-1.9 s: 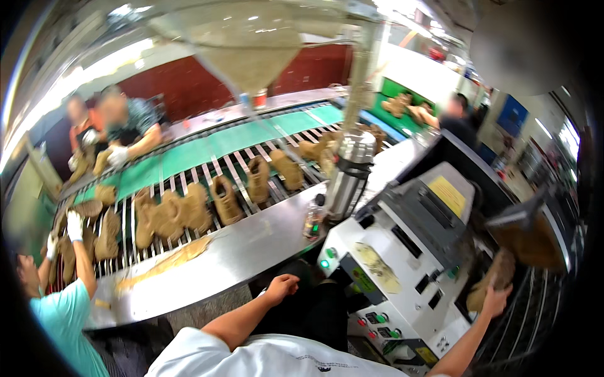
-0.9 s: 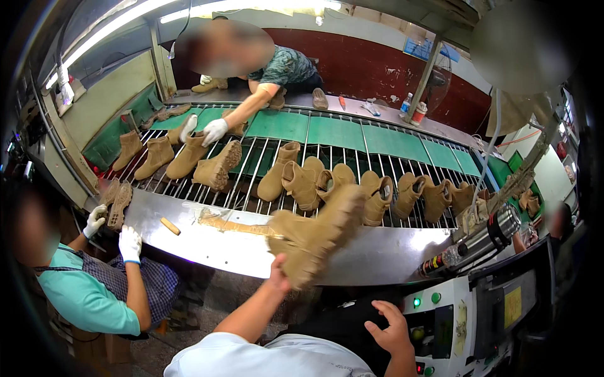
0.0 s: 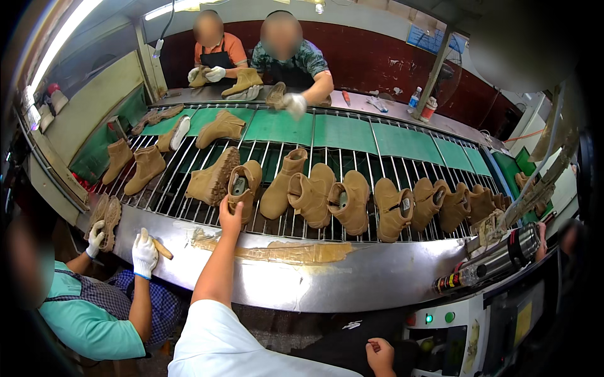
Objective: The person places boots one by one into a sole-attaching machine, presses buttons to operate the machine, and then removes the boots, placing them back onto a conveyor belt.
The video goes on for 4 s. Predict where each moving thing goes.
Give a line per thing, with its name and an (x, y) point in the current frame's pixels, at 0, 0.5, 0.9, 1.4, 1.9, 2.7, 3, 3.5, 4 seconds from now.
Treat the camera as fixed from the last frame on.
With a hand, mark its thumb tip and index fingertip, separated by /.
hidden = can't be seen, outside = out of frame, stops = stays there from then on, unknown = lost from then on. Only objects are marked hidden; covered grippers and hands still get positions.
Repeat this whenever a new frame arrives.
tan suede boot: (212, 178) (215, 178) (215, 172) (196, 196) (310, 289) hidden hidden hidden hidden
left hand: (239, 203)/(226, 195) (197, 185)/(207, 183) (195, 179)/(206, 180) (173, 207)/(181, 203) (252, 305)/(284, 279) (424, 371)/(433, 364) outside (402, 338)/(401, 339) (401, 334)/(399, 336)
right hand: (368, 345)/(371, 342) (321, 303)/(322, 301) (312, 305)/(311, 301) (307, 300)/(308, 298) (334, 334)/(356, 285) outside outside unknown

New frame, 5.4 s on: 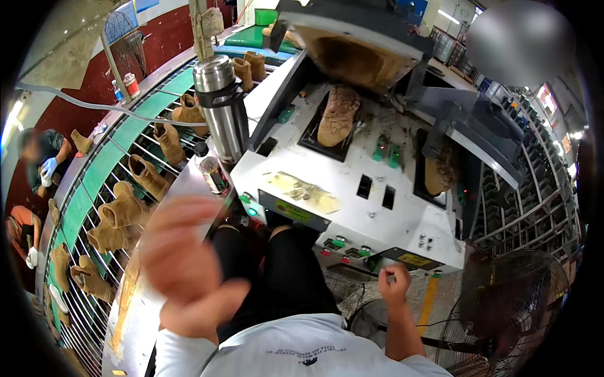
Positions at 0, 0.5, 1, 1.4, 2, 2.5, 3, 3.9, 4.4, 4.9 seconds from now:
tan suede boot: (338, 115) (338, 115) (336, 110) (342, 112) (378, 139) (125, 241) (92, 222) (112, 227) stops
tan suede boot: (60, 265) (60, 265) (60, 265) (60, 265) (60, 265) (60, 265) (60, 265) (60, 265) (73, 250) (75, 250)
right hand: (384, 268)/(387, 272) (332, 164)/(335, 159) (333, 104)/(358, 96) (338, 105)/(356, 92) (358, 153)/(384, 152) (189, 248)/(186, 228) (246, 257)/(245, 248) (145, 248)/(144, 243) (143, 252)/(146, 250) (142, 253)/(146, 251)

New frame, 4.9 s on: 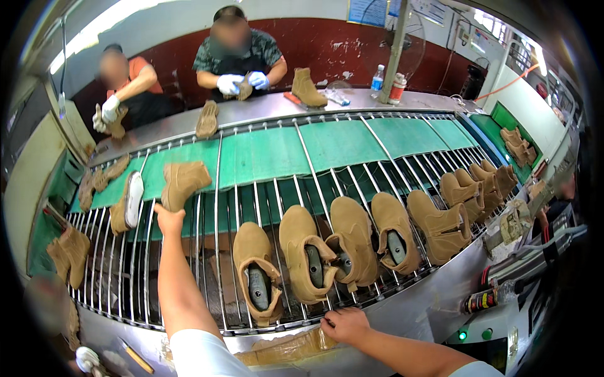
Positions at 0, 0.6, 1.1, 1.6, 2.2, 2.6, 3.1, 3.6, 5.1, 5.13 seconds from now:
tan suede boot: (184, 185) (221, 342) (447, 369) outside hidden hidden hidden (545, 300) (552, 295) (551, 295)
left hand: (180, 210)/(161, 207) (238, 369)/(251, 355) (395, 368)/(405, 363) (471, 356)/(466, 357) unknown
right hand: (325, 320)/(333, 322) (313, 314)/(318, 309) (493, 351)/(481, 356) unknown

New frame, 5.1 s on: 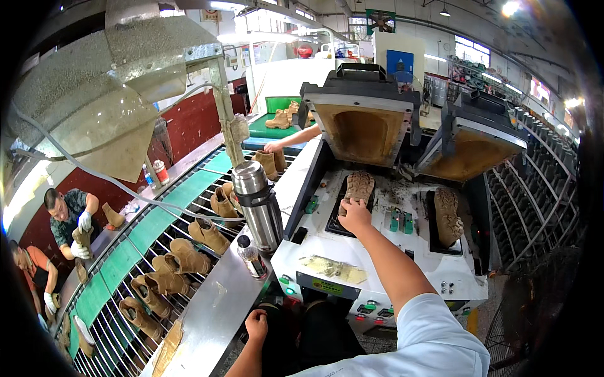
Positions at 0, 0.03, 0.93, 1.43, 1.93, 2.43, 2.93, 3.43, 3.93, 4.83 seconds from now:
tan suede boot: (447, 216) (447, 216) (445, 216) (463, 216) (366, 262) (136, 362) (128, 344) (129, 337) stops
tan suede boot: (358, 191) (357, 192) (353, 210) stops
tan suede boot: (82, 240) (82, 240) (82, 240) (82, 240) (82, 240) (82, 240) (82, 240) (107, 286) (116, 287) (215, 338)
left hand: (263, 316)/(265, 314) (264, 315)/(265, 313) (282, 313)/(288, 313) (288, 314)/(292, 312) (294, 339)/(294, 305) outside/(139, 369) (134, 352)/(123, 352) (109, 292)/(102, 292) (103, 284)/(103, 291) (192, 356)/(189, 347)
right hand: (341, 218)/(343, 202) (341, 217)/(342, 202) (437, 226)/(456, 207) (455, 246)/(478, 233) (369, 308)/(370, 281) (249, 350)/(247, 342) (239, 337)/(242, 336) (214, 340)/(218, 339) (209, 342)/(213, 340) (241, 350)/(237, 330)

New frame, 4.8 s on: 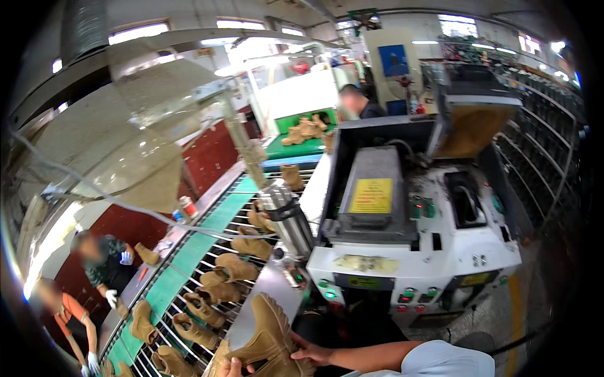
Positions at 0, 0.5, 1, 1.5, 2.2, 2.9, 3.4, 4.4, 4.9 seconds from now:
tan suede boot: (379, 204) (379, 204) (379, 204) (379, 204) (379, 204) (379, 204) (394, 192) (212, 372) outside
tan suede boot: (266, 341) (451, 252) (477, 177) (468, 186) (471, 200) (471, 200) hidden hidden hidden
left hand: (244, 362)/(241, 356) (308, 334)/(307, 334) (272, 339)/(274, 340) (280, 337)/(277, 338) (430, 300)/(431, 300) (354, 306)/(356, 307) (351, 302)/(355, 304) outside outside
right hand: (292, 354)/(286, 337) (454, 278)/(466, 236) (474, 179)/(489, 153) (464, 193)/(473, 183) (512, 274)/(505, 283) (380, 251)/(384, 238) (391, 180)/(401, 162) (305, 369)/(292, 354) (356, 336)/(353, 329)

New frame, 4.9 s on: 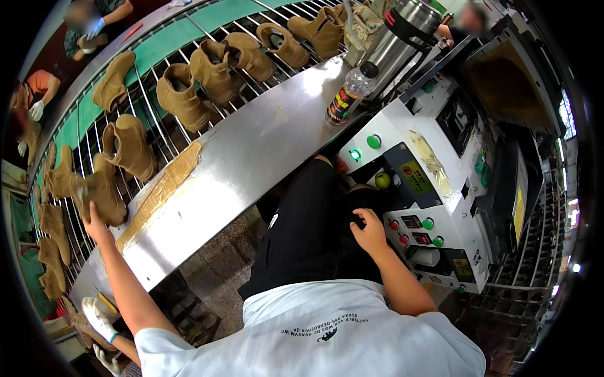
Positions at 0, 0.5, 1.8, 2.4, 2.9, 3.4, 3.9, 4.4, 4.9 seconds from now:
tan suede boot: (99, 191) (107, 182) hidden hidden hidden (111, 171) stops
left hand: (91, 201)/(88, 199) (118, 206)/(105, 204) (182, 214)/(167, 208) (176, 217)/(165, 208) (179, 218)/(168, 209) (192, 228)/(179, 219) (187, 231)/(170, 224) (181, 237)/(168, 229) (180, 224)/(166, 218)
right hand: (354, 224)/(356, 213) (386, 234)/(390, 227) (368, 187)/(367, 181) (391, 177)/(395, 176) (390, 178)/(395, 176) (397, 155)/(400, 156) (391, 152)/(393, 154) (391, 159)/(392, 161) (400, 165)/(401, 168)

